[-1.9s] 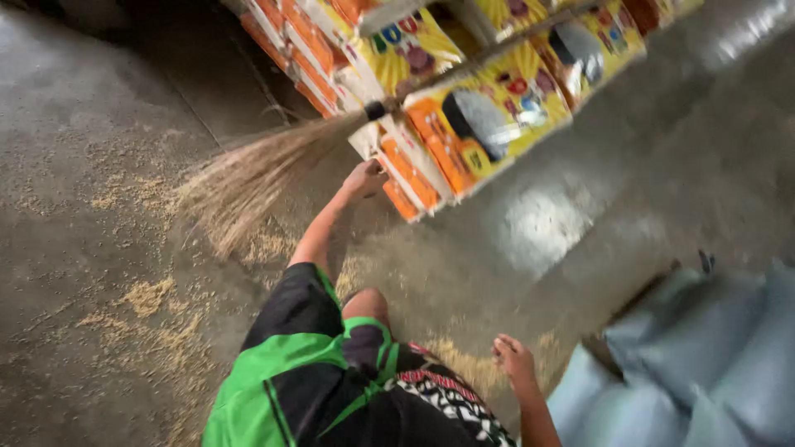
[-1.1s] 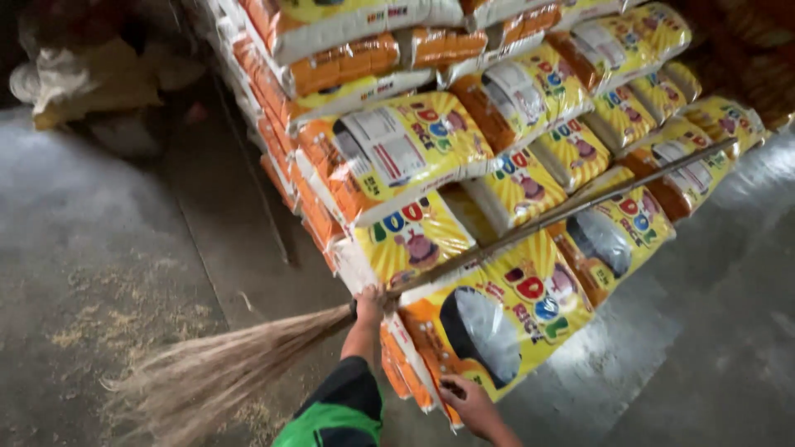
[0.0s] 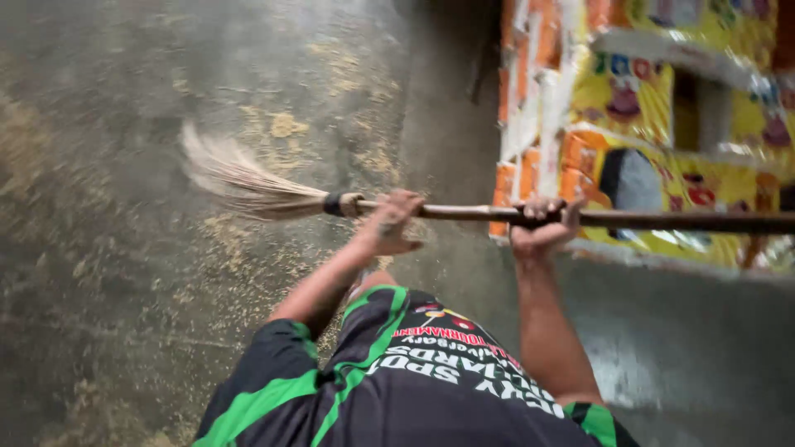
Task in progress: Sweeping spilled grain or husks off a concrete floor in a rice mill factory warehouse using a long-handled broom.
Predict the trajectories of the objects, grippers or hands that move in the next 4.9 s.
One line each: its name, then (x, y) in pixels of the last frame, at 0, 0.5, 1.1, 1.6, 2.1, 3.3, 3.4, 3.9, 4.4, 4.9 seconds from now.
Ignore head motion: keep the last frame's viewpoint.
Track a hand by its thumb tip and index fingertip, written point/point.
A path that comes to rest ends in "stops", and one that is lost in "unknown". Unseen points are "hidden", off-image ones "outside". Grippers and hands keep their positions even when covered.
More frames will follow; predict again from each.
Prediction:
long-handled straw broom: (453, 212) (302, 298) (354, 384) (242, 335) (317, 354) (451, 326) (459, 319) (313, 214) (380, 190) (389, 148)
left hand: (419, 245)/(422, 199) (328, 271)/(316, 274) (399, 371)/(399, 370) (303, 323)/(298, 314) (367, 333)/(357, 321) (466, 318)/(468, 304) (473, 320)/(474, 311) (339, 234)/(337, 231) (406, 220)/(412, 210) (390, 182)/(391, 179)
right hand: (589, 202)/(557, 214) (389, 233)/(381, 242) (309, 353)/(317, 353) (252, 341)/(259, 346) (327, 420)/(332, 414) (474, 350)/(471, 369) (476, 336)/(477, 350) (339, 214)/(335, 221) (386, 183)/(388, 195) (431, 154)/(433, 160)

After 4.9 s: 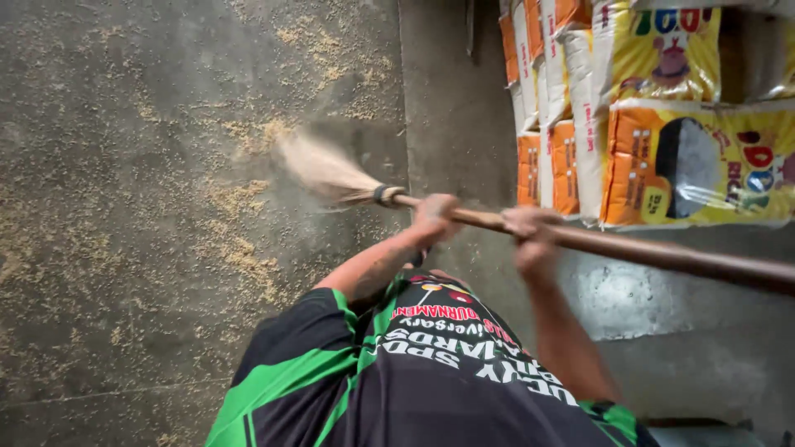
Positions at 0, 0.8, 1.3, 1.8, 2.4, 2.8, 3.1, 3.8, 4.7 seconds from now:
long-handled straw broom: (478, 219) (495, 174) (532, 117) (427, 71) (483, 25) outside outside outside outside
left hand: (455, 222)/(454, 218) (476, 187)/(472, 181) (537, 133)/(528, 141) (413, 99)/(411, 88) (486, 67)/(488, 57) (435, 24)/(433, 19) outside outside outside
right hand: (537, 228)/(539, 233) (543, 161)/(543, 171) (558, 94)/(559, 106) (460, 33)/(459, 49) outside outside outside outside outside

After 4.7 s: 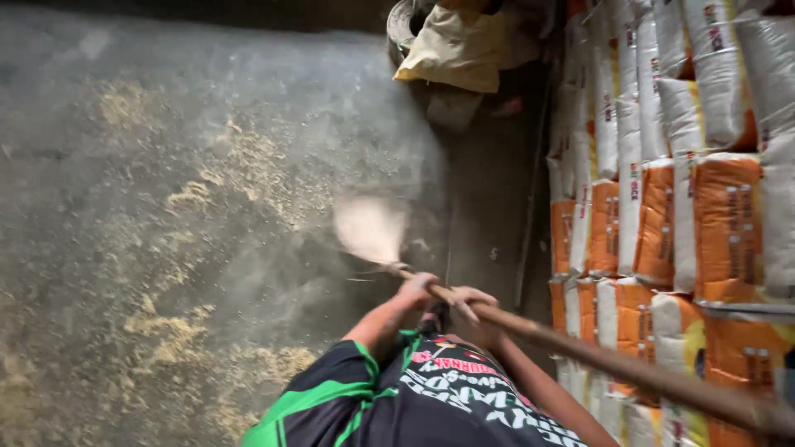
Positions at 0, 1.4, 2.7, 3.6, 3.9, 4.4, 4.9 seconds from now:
long-handled straw broom: (443, 293) (412, 201) (339, 157) (340, 87) (355, 62) (236, 94) (263, 12)
left hand: (438, 297)/(439, 280) (423, 214)/(415, 201) (364, 173)/(363, 166) (361, 107)/(349, 113) (390, 91)/(388, 78) (249, 126)/(249, 126) (295, 50)/(295, 46)
right hand: (456, 307)/(457, 312) (420, 196)/(417, 203) (308, 146)/(313, 161) (323, 46)/(328, 60) (316, 25)/(319, 34) (224, 47)/(225, 55) outside

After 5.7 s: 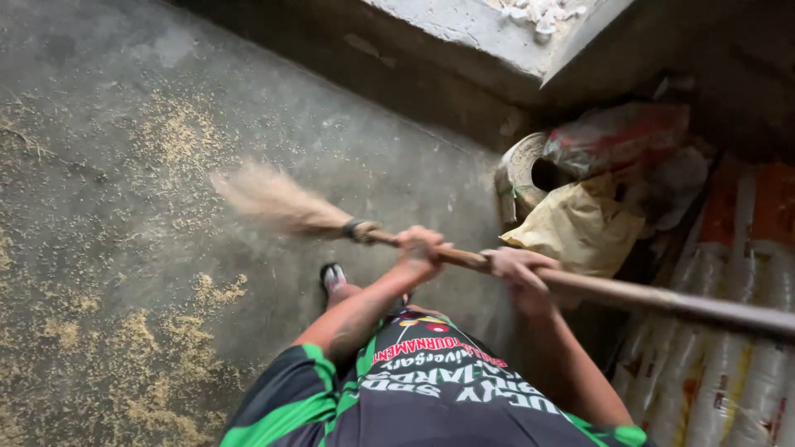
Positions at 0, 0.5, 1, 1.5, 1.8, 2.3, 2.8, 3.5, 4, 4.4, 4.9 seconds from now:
long-handled straw broom: (463, 258) (454, 208) (343, 183) (369, 128) (321, 144) (348, 35) (286, 105) (252, 18) (201, 85) (150, 4) (203, 20)
left hand: (450, 247)/(434, 252) (458, 219)/(457, 206) (334, 193)/(332, 192) (389, 147)/(388, 130) (332, 165)/(325, 159) (356, 68)/(346, 64) (314, 115)/(306, 112) (282, 55)/(274, 44) (222, 109)/(214, 108) (185, 34)/(174, 46) (226, 37)/(227, 48)
right hand: (511, 267)/(506, 267) (453, 210)/(456, 220) (362, 165)/(359, 171) (342, 113)/(347, 125) (319, 120)/(318, 125) outside/(365, 3) (271, 75)/(272, 82) outside (180, 51)/(187, 61) outside outside

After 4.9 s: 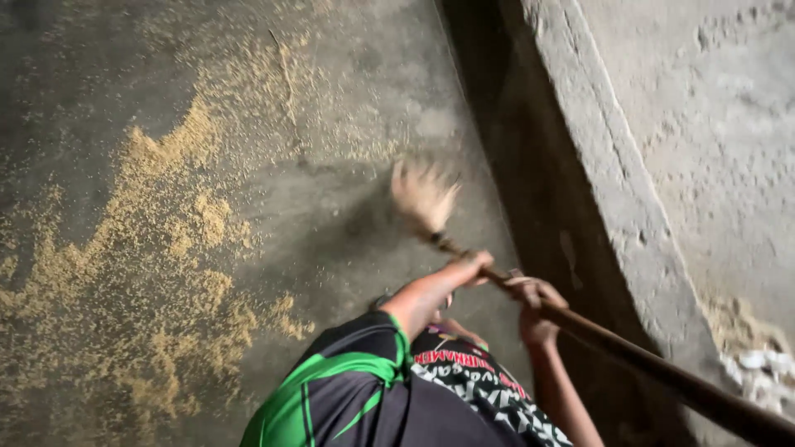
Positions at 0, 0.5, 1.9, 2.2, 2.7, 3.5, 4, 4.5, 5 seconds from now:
long-handled straw broom: (499, 279) (533, 230) (504, 151) (420, 127) (423, 87) (416, 59) (502, 19) (427, 18) outside
left hand: (496, 265)/(488, 272) (505, 231)/(498, 229) (494, 157)/(490, 155) (418, 134)/(412, 136) (417, 98)/(412, 102) (413, 77)/(409, 80) (509, 49)/(497, 45) (416, 46)/(411, 52) (482, 15)/(477, 14)
right hand: (529, 283)/(518, 291) (619, 228)/(609, 246) (529, 141)/(522, 137) (428, 111)/(427, 119) (457, 39)/(453, 59) (450, 11)/(446, 15) outside outside outside

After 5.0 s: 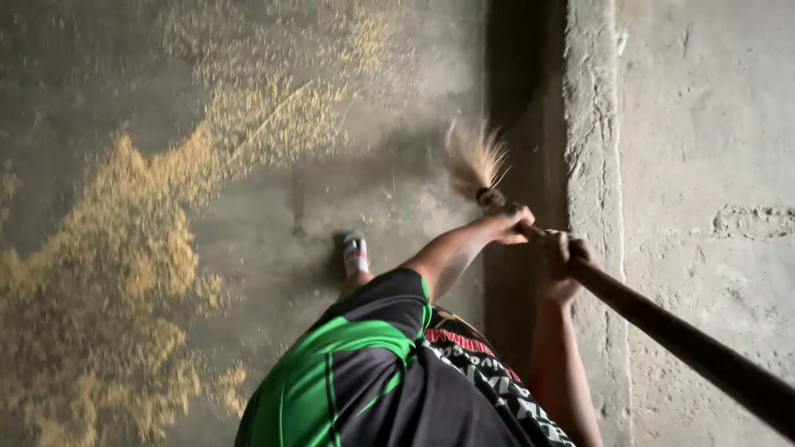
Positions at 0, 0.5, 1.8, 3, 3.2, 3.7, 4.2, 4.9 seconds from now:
long-handled straw broom: (534, 235) (402, 177) (580, 134) (524, 54) (523, 58) (414, 64) (544, 20) (489, 10)
left hand: (533, 234)/(529, 227) (387, 179)/(383, 183) (549, 133)/(539, 134) (509, 67)/(502, 64) (515, 83)/(510, 77) (425, 75)/(414, 78) (529, 44)/(521, 41) (468, 34)/(464, 38)
right hand: (572, 245)/(562, 258) (444, 155)/(437, 167) (602, 119)/(593, 132) (562, 23)/(554, 38) (540, 34)/(538, 44) (445, 42)/(443, 56) outside/(586, 1) outside

